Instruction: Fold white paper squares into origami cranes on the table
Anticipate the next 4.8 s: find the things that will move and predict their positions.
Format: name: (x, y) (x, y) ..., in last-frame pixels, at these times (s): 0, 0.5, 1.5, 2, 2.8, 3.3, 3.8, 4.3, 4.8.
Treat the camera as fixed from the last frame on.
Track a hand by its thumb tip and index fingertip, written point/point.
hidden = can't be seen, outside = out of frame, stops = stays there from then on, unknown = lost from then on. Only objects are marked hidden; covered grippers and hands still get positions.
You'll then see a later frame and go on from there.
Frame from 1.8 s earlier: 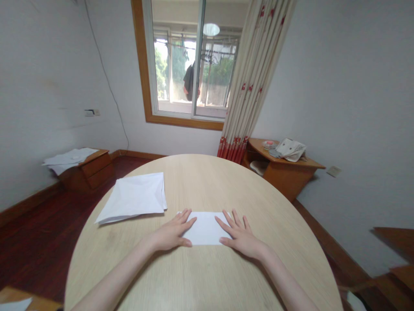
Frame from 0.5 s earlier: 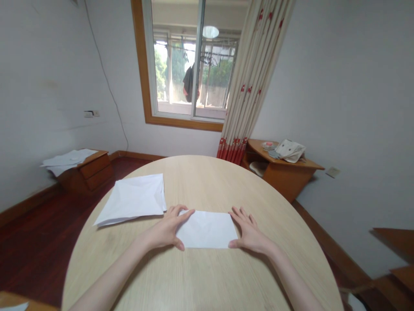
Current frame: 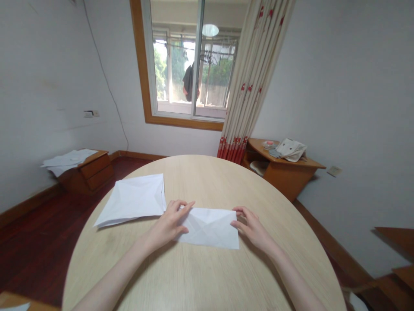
left hand: (185, 228)/(197, 202) (193, 222)/(199, 210) (198, 231)/(196, 220) (195, 227)/(195, 227) (197, 241)/(198, 221) (184, 230)/(198, 228) (190, 226)/(190, 228) (178, 235)/(194, 230) (178, 230)/(200, 218)
right hand: (234, 220)/(232, 212) (232, 221)/(231, 213) (230, 226)/(229, 225) (230, 226)/(229, 225) (228, 227)/(228, 228) (229, 226)/(228, 227) (229, 226)/(226, 227) (228, 227)/(222, 223) (235, 224)/(227, 214)

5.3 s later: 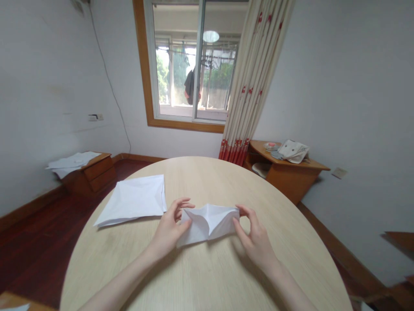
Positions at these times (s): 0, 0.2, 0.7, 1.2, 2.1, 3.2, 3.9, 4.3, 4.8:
folded white origami paper: (208, 224) (209, 224) (208, 220) (210, 223) (213, 228) (210, 224) (209, 241) (200, 248) (200, 248)
left hand: (191, 218)/(191, 200) (195, 218)/(193, 213) (193, 215)/(199, 213) (208, 243)/(207, 211) (191, 233)/(210, 228) (202, 224)/(196, 222) (205, 229)/(202, 222) (197, 225)/(199, 221) (194, 230)/(201, 223)
right hand: (236, 219)/(235, 208) (235, 218)/(235, 207) (232, 223)/(229, 219) (230, 229)/(223, 225) (229, 231)/(225, 225) (231, 223)/(230, 227) (225, 229)/(220, 216) (210, 242)/(199, 233) (204, 248)/(198, 230)

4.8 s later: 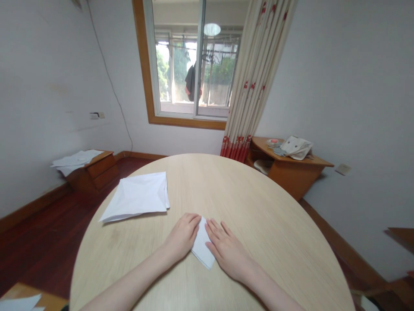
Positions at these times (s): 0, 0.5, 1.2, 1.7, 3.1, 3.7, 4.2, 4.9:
folded white origami paper: (203, 243) (206, 240) (206, 240) (206, 239) (208, 235) (209, 232) stops
left hand: (197, 226)/(203, 219) (204, 238)/(206, 220) (207, 264)/(209, 220) (207, 264)/(210, 218) (208, 255)/(204, 205) (209, 259)/(206, 222) stops
right hand: (207, 243)/(201, 226) (208, 250)/(206, 225) (208, 258)/(203, 225) (209, 252)/(204, 227) (225, 221)/(222, 220) (225, 224)/(215, 218) (219, 233)/(209, 227) (218, 234)/(209, 229)

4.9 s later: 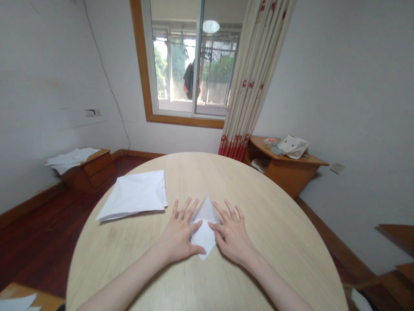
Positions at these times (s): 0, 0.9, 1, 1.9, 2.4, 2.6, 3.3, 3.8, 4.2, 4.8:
left hand: (206, 254)/(205, 223) (207, 252)/(196, 221) (207, 252)/(196, 222) (203, 251)/(199, 221) (201, 242)/(207, 229) (198, 236)/(205, 235) (208, 247)/(201, 241) (204, 236)/(203, 238) (201, 233)/(205, 234) (193, 229)/(204, 226)
right hand: (216, 232)/(207, 227) (218, 231)/(214, 228) (218, 231)/(214, 228) (224, 231)/(213, 229) (225, 231)/(219, 232) (225, 231)/(220, 234) (222, 231)/(220, 232) (222, 224)/(220, 228) (219, 224)/(214, 224) (217, 227)/(211, 219)

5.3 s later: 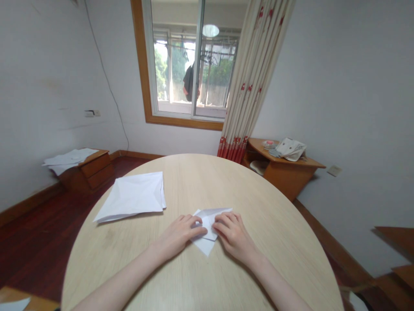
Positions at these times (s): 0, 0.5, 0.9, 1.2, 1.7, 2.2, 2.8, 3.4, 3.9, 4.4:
left hand: (192, 231)/(206, 233) (198, 234)/(205, 236) (200, 235)/(200, 239) (201, 233)/(199, 239) (198, 233)/(204, 221) (200, 235)/(209, 220) (202, 234)/(207, 219) (201, 234)/(198, 216) (200, 234)/(198, 215) (200, 237)/(208, 226)
right hand: (218, 228)/(212, 230) (215, 234)/(211, 239) (215, 237)/(213, 243) (212, 237)/(213, 241) (219, 235)/(208, 224) (212, 236)/(208, 219) (209, 236)/(206, 219) (210, 234)/(213, 217) (212, 231)/(219, 217) (213, 235)/(209, 219)

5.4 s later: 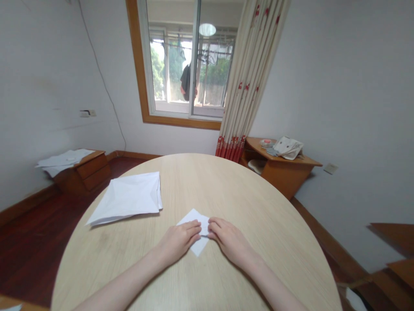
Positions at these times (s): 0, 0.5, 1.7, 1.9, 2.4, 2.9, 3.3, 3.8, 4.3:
right hand: (208, 232)/(208, 234) (208, 229)/(206, 230) (218, 229)/(210, 228) (219, 229)/(210, 228) (217, 229)/(203, 220) (215, 233)/(200, 224) (209, 235)/(202, 231) (220, 235)/(205, 234) (220, 239)/(206, 242)

